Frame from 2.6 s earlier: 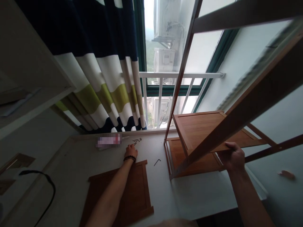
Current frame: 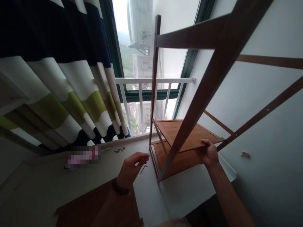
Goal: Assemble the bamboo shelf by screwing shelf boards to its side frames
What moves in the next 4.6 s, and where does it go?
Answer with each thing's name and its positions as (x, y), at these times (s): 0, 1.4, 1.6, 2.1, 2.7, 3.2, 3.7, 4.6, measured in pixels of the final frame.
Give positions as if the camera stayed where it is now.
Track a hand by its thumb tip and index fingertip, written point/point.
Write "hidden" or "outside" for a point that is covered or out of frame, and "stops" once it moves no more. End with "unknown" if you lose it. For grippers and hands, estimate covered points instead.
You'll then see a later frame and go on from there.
bamboo shelf board: hidden (193, 136) (194, 135) (192, 133) (193, 133) (200, 128) (200, 128) (196, 131)
small metal screw: (148, 156) hidden hidden hidden hidden hidden (171, 154) (172, 156)
bamboo ladder-like side frame: (179, 91) (164, 94) (162, 92) (154, 91) (155, 94) (157, 96) (162, 97) (163, 98)
left hand: (146, 159)/(148, 157) (179, 174)/(178, 163) (177, 173)/(178, 162) (170, 164)/(171, 154) (173, 163)/(172, 154) (172, 163)/(171, 155) (171, 163)/(171, 155) (172, 163)/(174, 157)

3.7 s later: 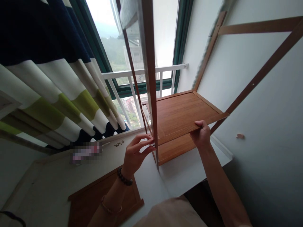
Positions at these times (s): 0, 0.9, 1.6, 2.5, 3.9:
bamboo shelf board: (186, 114) (181, 118) (180, 117) (179, 120) (179, 114)
small metal screw: (154, 141) (154, 143) (155, 147) (155, 149) (152, 139)
bamboo ladder-like side frame: (144, 87) (145, 88) (147, 89) (150, 90) (147, 84)
right hand: (195, 122)/(198, 124) (186, 127)/(187, 127) (180, 131)/(182, 130) (181, 132)/(184, 132) (178, 126)/(181, 127)

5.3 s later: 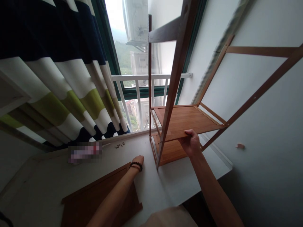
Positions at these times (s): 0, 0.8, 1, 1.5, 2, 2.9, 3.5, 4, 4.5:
L-shaped hex key: hidden (149, 147) (153, 148) (162, 152) (164, 151) (153, 146) (154, 144) stops

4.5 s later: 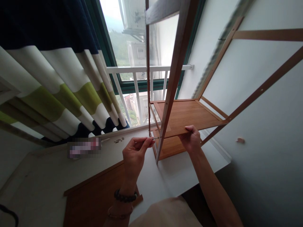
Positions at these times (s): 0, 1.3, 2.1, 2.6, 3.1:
left hand: (151, 140)/(147, 140) (151, 142)/(149, 141) (143, 140)/(148, 135) (148, 144)/(145, 139) (146, 141)/(142, 137)

